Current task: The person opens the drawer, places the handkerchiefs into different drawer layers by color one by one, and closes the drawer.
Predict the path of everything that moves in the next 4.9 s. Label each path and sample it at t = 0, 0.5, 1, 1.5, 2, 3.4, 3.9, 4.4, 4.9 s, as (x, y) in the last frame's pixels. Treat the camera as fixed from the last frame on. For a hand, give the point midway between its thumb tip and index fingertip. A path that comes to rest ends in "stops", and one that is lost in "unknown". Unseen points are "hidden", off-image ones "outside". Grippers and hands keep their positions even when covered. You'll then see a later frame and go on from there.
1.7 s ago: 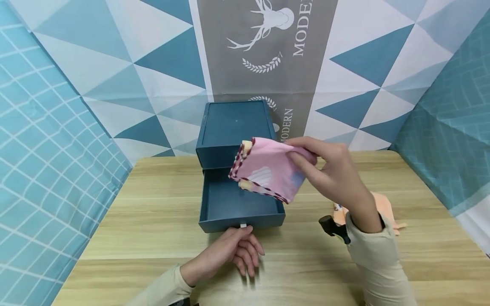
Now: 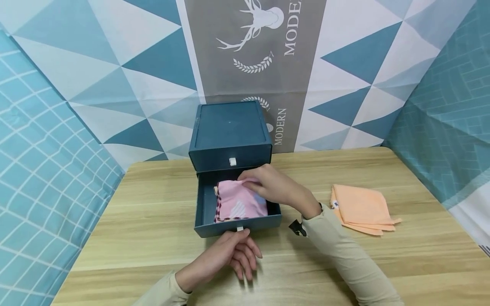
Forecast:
dark teal drawer with white tab: (238, 224) (238, 224) (237, 224) (238, 224) (238, 224) (235, 221) (233, 211) (234, 197) (234, 179)
left hand: (252, 247) (252, 247) (251, 247) (252, 246) (251, 247) (250, 239) (246, 225) (245, 208) (245, 189)
right hand: (236, 185) (235, 183) (236, 178) (253, 144) stops

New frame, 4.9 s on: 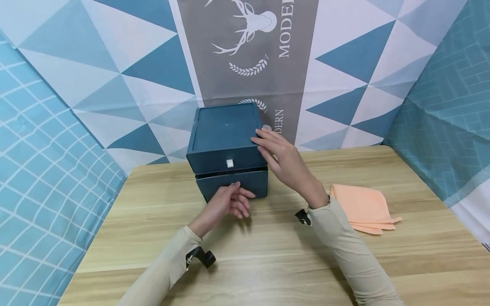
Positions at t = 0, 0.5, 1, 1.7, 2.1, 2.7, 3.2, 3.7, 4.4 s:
dark teal drawer with white tab: hidden (241, 192) (241, 192) (234, 192) (234, 192) (238, 195) (238, 197) (237, 205) (235, 217)
left hand: (242, 190) (243, 193) (245, 210) (240, 203) (240, 204) (240, 208) (241, 214) (241, 225) (244, 246)

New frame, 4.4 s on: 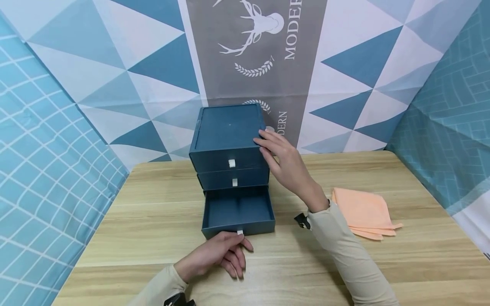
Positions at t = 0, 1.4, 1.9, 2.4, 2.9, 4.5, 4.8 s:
dark teal drawer with white tab: (238, 217) (236, 231) (236, 232) (233, 232) stops
left hand: (244, 247) (246, 272) stops
right hand: (253, 146) (254, 145) (253, 145) (254, 142) (284, 151) unknown

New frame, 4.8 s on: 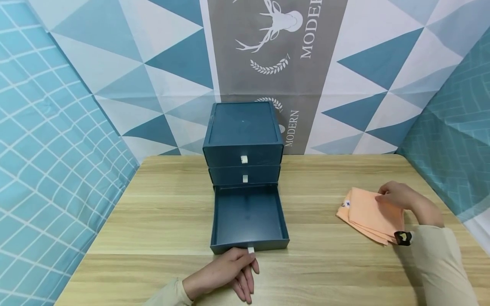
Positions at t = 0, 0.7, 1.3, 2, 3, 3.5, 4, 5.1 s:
peach handkerchief: hidden (362, 203) (362, 197) (361, 188) (335, 195) (310, 201) (270, 200) (255, 218)
dark teal drawer with white tab: (249, 226) (249, 226) hidden hidden (249, 226) (249, 226) (249, 231) (250, 243)

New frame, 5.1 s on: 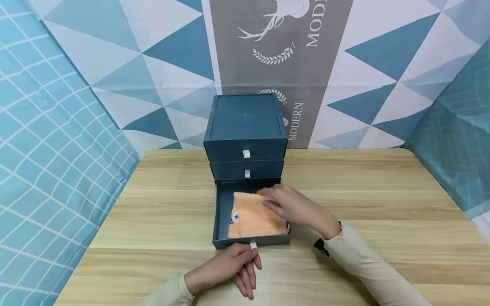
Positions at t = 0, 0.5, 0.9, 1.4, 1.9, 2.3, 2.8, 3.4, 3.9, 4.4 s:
dark teal drawer with white tab: (252, 240) (251, 240) (251, 240) (251, 239) (252, 239) (251, 239) (249, 226) (249, 207) (248, 194) (248, 186)
left hand: (257, 264) (256, 263) (256, 264) (256, 263) (257, 264) (257, 261) (256, 244) (255, 222) (252, 208) (253, 199)
right hand: (256, 202) (256, 200) (267, 169) (272, 133) stops

